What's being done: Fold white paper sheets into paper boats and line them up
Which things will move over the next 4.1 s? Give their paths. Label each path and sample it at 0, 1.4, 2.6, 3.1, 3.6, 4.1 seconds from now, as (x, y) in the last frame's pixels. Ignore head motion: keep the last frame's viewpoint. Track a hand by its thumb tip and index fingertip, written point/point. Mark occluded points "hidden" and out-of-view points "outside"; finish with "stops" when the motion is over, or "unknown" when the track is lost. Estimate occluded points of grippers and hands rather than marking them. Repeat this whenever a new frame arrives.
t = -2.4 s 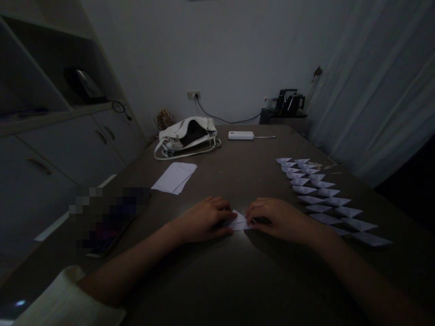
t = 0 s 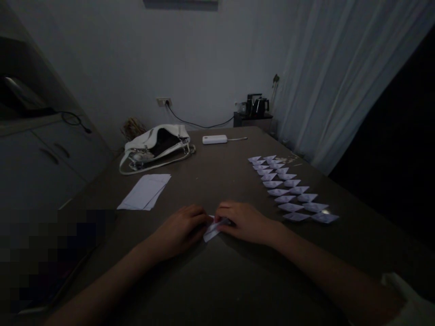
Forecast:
right hand: (219, 228)/(217, 224) (214, 223)/(214, 220) (217, 220)/(215, 218) stops

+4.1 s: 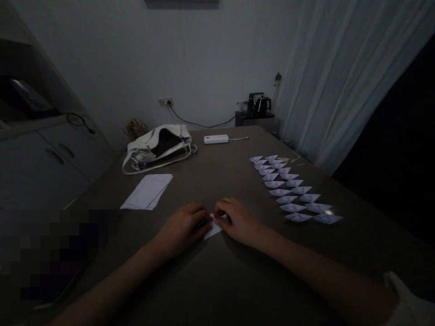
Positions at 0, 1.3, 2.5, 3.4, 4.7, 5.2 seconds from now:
partly folded white paper: (213, 226) (217, 225) (213, 225) (216, 225) (204, 224) (212, 226)
left hand: (209, 226)/(211, 222) (210, 230)/(222, 227) (200, 229)/(203, 240) (195, 230)/(202, 242) (196, 229)/(202, 240) (192, 229)/(204, 238)
right hand: (219, 219)/(216, 219) (233, 220)/(226, 225) (222, 220)/(221, 222) (234, 217)/(232, 219) (208, 230)/(209, 228) (219, 216)/(216, 216)

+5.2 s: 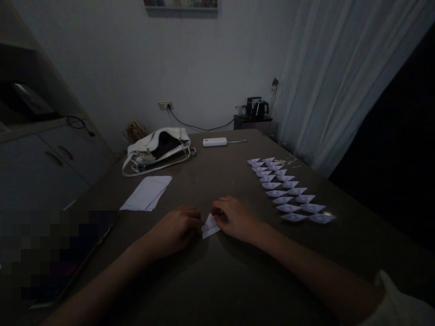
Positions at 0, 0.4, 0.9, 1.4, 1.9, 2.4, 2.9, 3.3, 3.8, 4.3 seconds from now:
partly folded white paper: (210, 226) (211, 227) (211, 222) (209, 216) (211, 218) (212, 216) (209, 212) (209, 215) (206, 217) (206, 221)
left hand: (191, 229)/(202, 238) (200, 226)/(204, 224) (201, 224)/(199, 226) (201, 218)/(208, 206) (208, 227)/(215, 204) (206, 223)/(213, 208) (206, 216)/(213, 215) (205, 214)/(209, 224) (206, 213)/(210, 227) (206, 214)/(206, 231)
right hand: (217, 217)/(214, 217) (218, 219)/(217, 217) (219, 218)/(218, 215) (215, 214)/(208, 204) (211, 212)/(210, 200) (210, 211)/(208, 200) (209, 211)/(205, 209) (209, 208)/(206, 210) (209, 208)/(208, 213) (209, 210)/(208, 217)

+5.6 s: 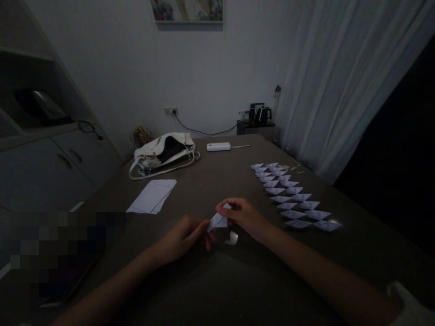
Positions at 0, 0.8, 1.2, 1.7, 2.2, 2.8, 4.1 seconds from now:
partly folded white paper: (219, 219) (220, 219) (219, 222) (216, 223) (214, 228) (216, 216) (224, 208)
left hand: (211, 222)/(215, 242) (211, 221)/(210, 241) (215, 225)/(211, 243) (213, 223)/(212, 241) (217, 226)/(208, 242) (209, 221)/(207, 224) (195, 214)/(191, 220)
right hand: (216, 210)/(217, 213) (213, 212)/(219, 224) (211, 216)/(214, 230) (217, 205)/(220, 219) (212, 216)/(217, 227) (219, 209)/(219, 213) (222, 195)/(227, 203)

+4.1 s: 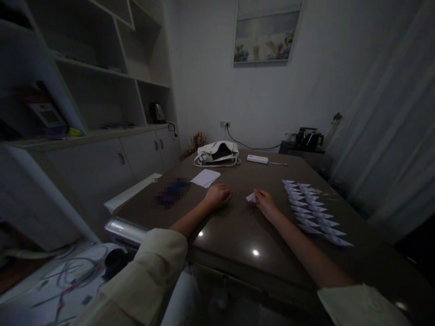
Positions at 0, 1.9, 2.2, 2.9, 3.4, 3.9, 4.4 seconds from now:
partly folded white paper: (251, 197) (262, 179) (266, 174) (252, 185) (253, 185) (257, 191) (259, 190)
right hand: (253, 188)/(255, 195) (268, 175)/(265, 176) (270, 170)/(267, 171) (252, 177)/(252, 182) (252, 191)/(256, 194) (254, 191)/(254, 195) (257, 190)/(256, 195)

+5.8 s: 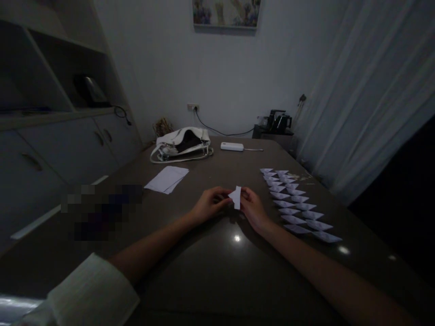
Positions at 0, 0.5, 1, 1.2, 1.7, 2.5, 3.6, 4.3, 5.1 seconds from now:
left hand: (231, 200)/(234, 193) (231, 202)/(235, 196) (233, 205)/(235, 198) (233, 205)/(235, 198) (229, 195)/(229, 196) stops
right hand: (235, 193)/(236, 191) (233, 201)/(235, 194) (232, 202)/(234, 194) (232, 201)/(234, 195) (234, 195)/(235, 194) (233, 194)/(233, 194) (231, 196)/(232, 199) (230, 200)/(228, 199) (234, 194)/(230, 192)

